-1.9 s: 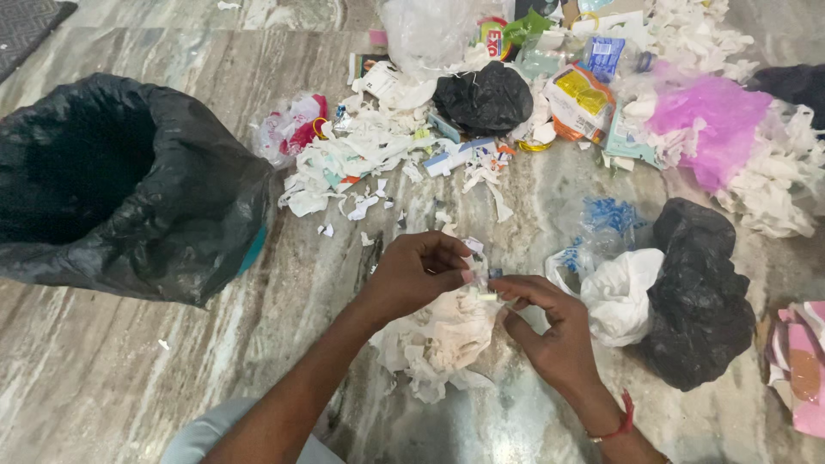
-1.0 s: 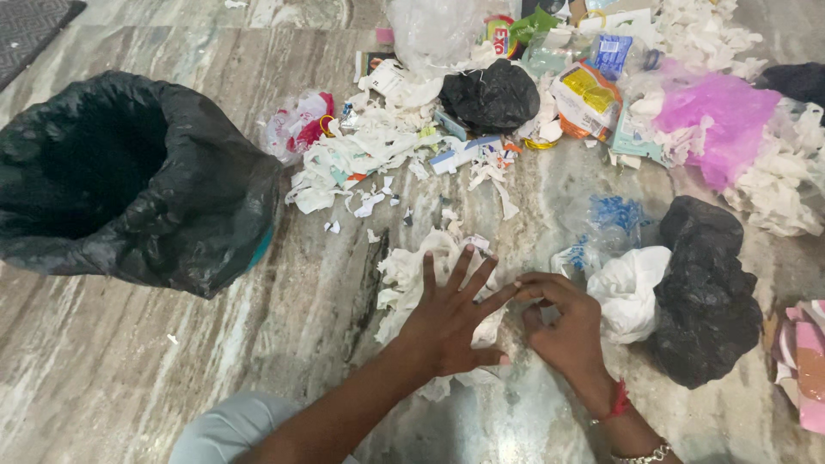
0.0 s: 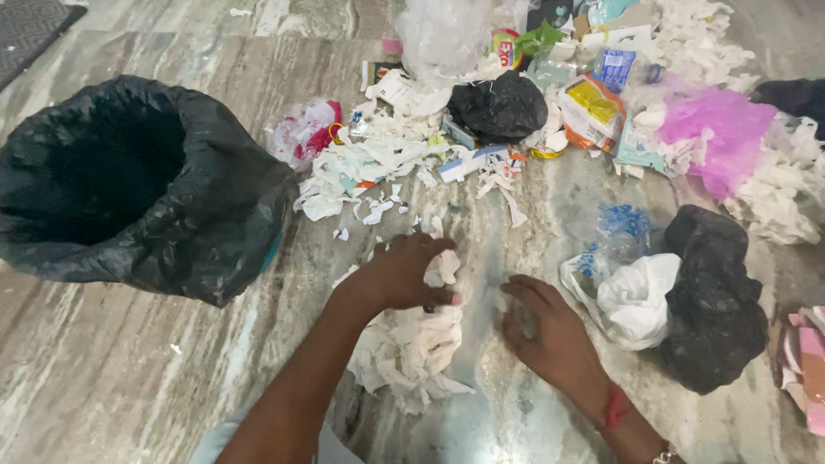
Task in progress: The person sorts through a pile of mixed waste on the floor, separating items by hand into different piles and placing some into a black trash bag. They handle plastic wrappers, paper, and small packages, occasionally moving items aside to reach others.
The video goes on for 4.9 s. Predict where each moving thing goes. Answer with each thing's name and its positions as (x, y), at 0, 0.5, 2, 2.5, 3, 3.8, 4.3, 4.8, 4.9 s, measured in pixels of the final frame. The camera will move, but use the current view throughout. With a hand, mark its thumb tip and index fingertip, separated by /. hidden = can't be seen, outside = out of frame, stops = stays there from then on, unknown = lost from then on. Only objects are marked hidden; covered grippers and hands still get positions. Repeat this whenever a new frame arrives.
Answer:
heap of crumpled white tissue: (410, 338) (385, 314) stops
purple and white paper scrap: hidden hidden hidden hidden (461, 170) (483, 173) (467, 206) (426, 233) (425, 233)
bunch of torn white paper bits: (501, 184) (499, 175) (420, 238) (417, 249) (421, 242) hidden hidden hidden hidden
left hand: (457, 306)/(451, 246) (426, 254)/(412, 224) (396, 253)/(400, 248) (380, 276)/(393, 262) (394, 198)/(382, 175) (405, 199)/(396, 178) (423, 205)/(417, 191) (431, 223)/(436, 211) (425, 223)/(433, 217)
right hand: (508, 322)/(504, 287) (501, 205)/(518, 149) (436, 259)/(438, 239) (438, 266)/(440, 246) (448, 254)/(457, 238) (476, 223)/(484, 191) (458, 233)/(463, 222) (427, 258)/(439, 234) (431, 261)/(443, 236)

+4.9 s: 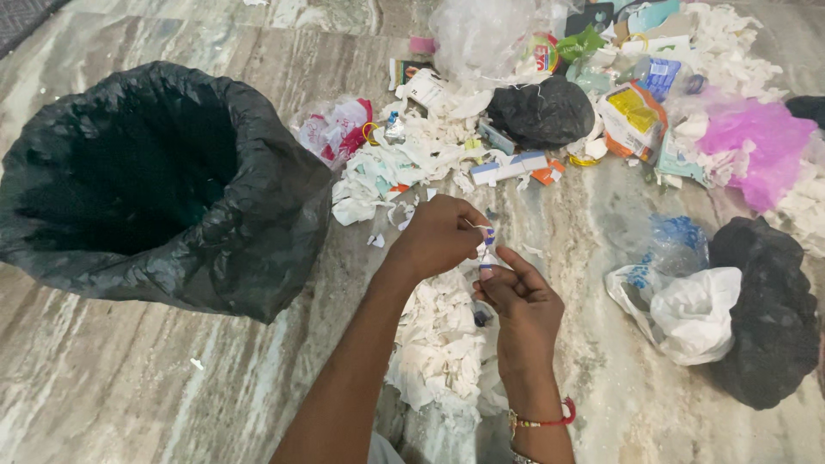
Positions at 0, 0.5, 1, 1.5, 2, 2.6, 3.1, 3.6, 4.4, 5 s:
blue and white cardboard strip: (489, 173) (489, 173) (489, 173) (489, 173) (484, 173) (486, 194) (486, 209) (488, 210) (501, 222) (493, 246)
purple and white paper scrap: (487, 249) (476, 272) (477, 265) (477, 263) hidden hidden hidden hidden hidden hidden
left hand: (480, 237)/(485, 230) (448, 284)/(451, 281) (435, 281)/(450, 266) (425, 252)/(433, 225) (440, 249)/(436, 219) (453, 255)/(445, 225) (457, 257)/(446, 227) (458, 262)/(447, 233) (458, 254)/(446, 225) (466, 255)/(477, 211)
right hand: (487, 277)/(497, 250) (490, 285)/(499, 269) (502, 278)/(508, 270) (510, 279)/(513, 265) (495, 225)/(501, 168) (496, 230)/(491, 173) (493, 234)/(494, 204) (494, 235)/(498, 198) (498, 244)/(514, 234) (489, 277)/(501, 259)

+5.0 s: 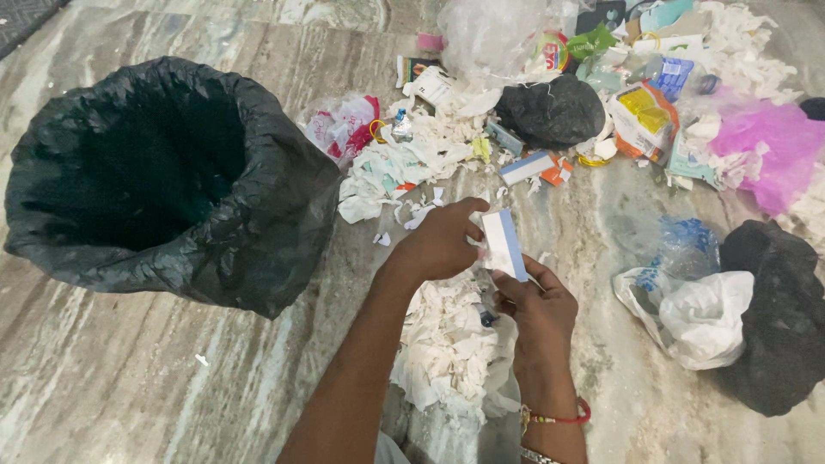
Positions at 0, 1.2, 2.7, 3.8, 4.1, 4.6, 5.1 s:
blue and white cardboard strip: (526, 168) (526, 168) (528, 166) (533, 167) (531, 189) (520, 209) (520, 212)
left hand: (475, 254)/(486, 209) (485, 242)/(487, 225) (465, 252)/(453, 231) stops
right hand: (498, 276)/(510, 258) (539, 273)/(527, 282) (521, 247)/(517, 163) (526, 235)/(516, 211) (524, 247)/(521, 195) (522, 248)/(514, 206) (511, 231)/(541, 213)

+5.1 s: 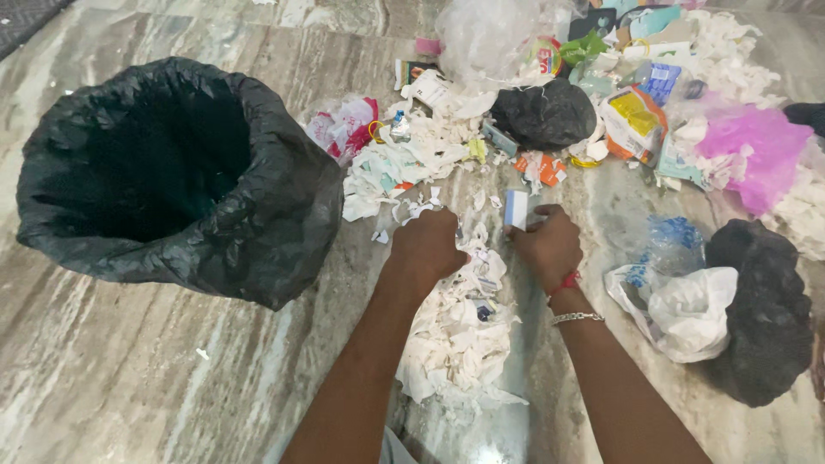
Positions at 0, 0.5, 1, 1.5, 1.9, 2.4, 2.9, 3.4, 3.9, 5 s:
blue and white cardboard strip: (516, 210) (538, 212) (491, 248) (480, 269) (466, 284) (457, 292) stops
left hand: (467, 261)/(449, 235) (475, 237)/(460, 221) (503, 216)/(480, 200) (488, 235)/(478, 238) (441, 249)/(438, 245) (524, 263)/(508, 233) (464, 213)/(458, 197) (478, 218)/(469, 202) (496, 215)/(483, 192) (483, 272)/(469, 246)
right hand: (507, 229)/(536, 213) (530, 227)/(539, 236) (502, 256)/(504, 266) (505, 269)/(492, 281) (490, 283)/(491, 274) (519, 265)/(508, 272) (519, 234)/(531, 213) (513, 227)/(530, 191) (503, 233)/(507, 226) (525, 245)/(538, 178)

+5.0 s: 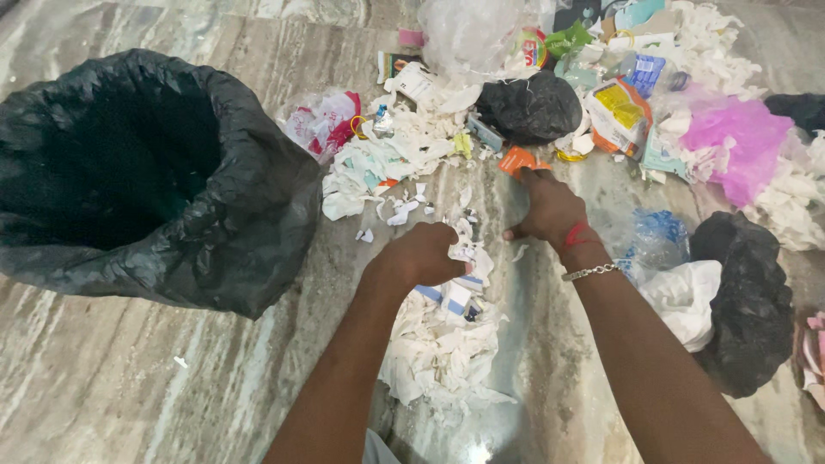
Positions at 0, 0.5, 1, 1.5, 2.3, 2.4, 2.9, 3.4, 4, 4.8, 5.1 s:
orange card piece: (521, 162) (512, 202) (536, 203) (485, 229) (537, 161) (535, 164) (521, 160) (454, 188) (512, 216) (463, 251) (457, 253)
left hand: (468, 268)/(453, 241) (468, 243)/(447, 216) (464, 228)/(444, 202) (461, 213)/(453, 193) (450, 209)/(433, 187) (448, 211)/(432, 186) (432, 203)/(417, 182) (401, 190)/(385, 176) (404, 218)/(385, 195) (389, 212)/(378, 193) (374, 196)/(366, 179)
right hand: (509, 239)/(522, 171) (507, 238)/(524, 188) (548, 215)/(549, 210) (509, 239)/(511, 235) (548, 176)/(549, 171) (542, 187)/(543, 182) (537, 171)/(537, 162) (470, 193)/(464, 182) (527, 227)/(520, 209) (492, 268)/(486, 235) (472, 246)/(474, 238)

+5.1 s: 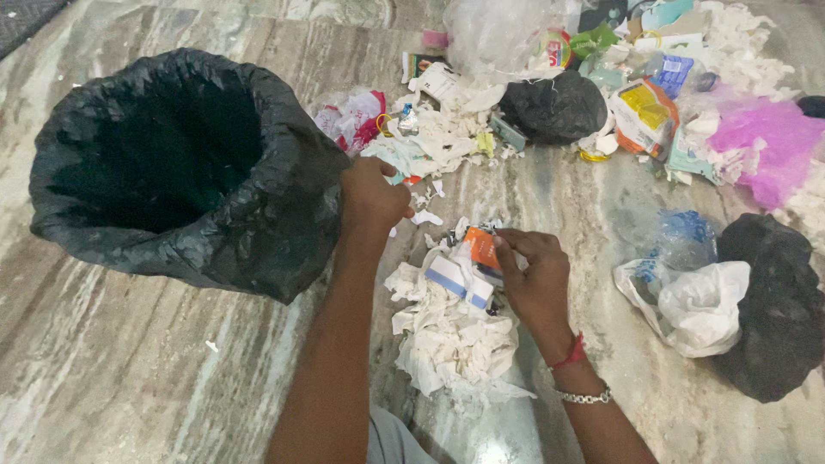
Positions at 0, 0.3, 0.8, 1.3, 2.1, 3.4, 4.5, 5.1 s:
small white paper scrap: (427, 218) (427, 218) (409, 216) (478, 242) hidden hidden hidden hidden
torn white tissue piece: hidden hidden hidden hidden hidden hidden (389, 205) (478, 196)
left hand: (399, 193)/(390, 176) (396, 169)/(372, 148) (386, 179)/(374, 164) (394, 219)/(388, 197) (393, 217)/(387, 216) (403, 221)/(409, 198) (378, 203)/(378, 188) (460, 196)/(471, 204)
right hand: (495, 243)/(497, 235) (433, 230)/(435, 195) (422, 222)/(409, 214) (472, 252)/(477, 232) (502, 256)/(511, 241) (505, 281)/(506, 244) (501, 268)/(512, 246) (520, 246)/(528, 224)

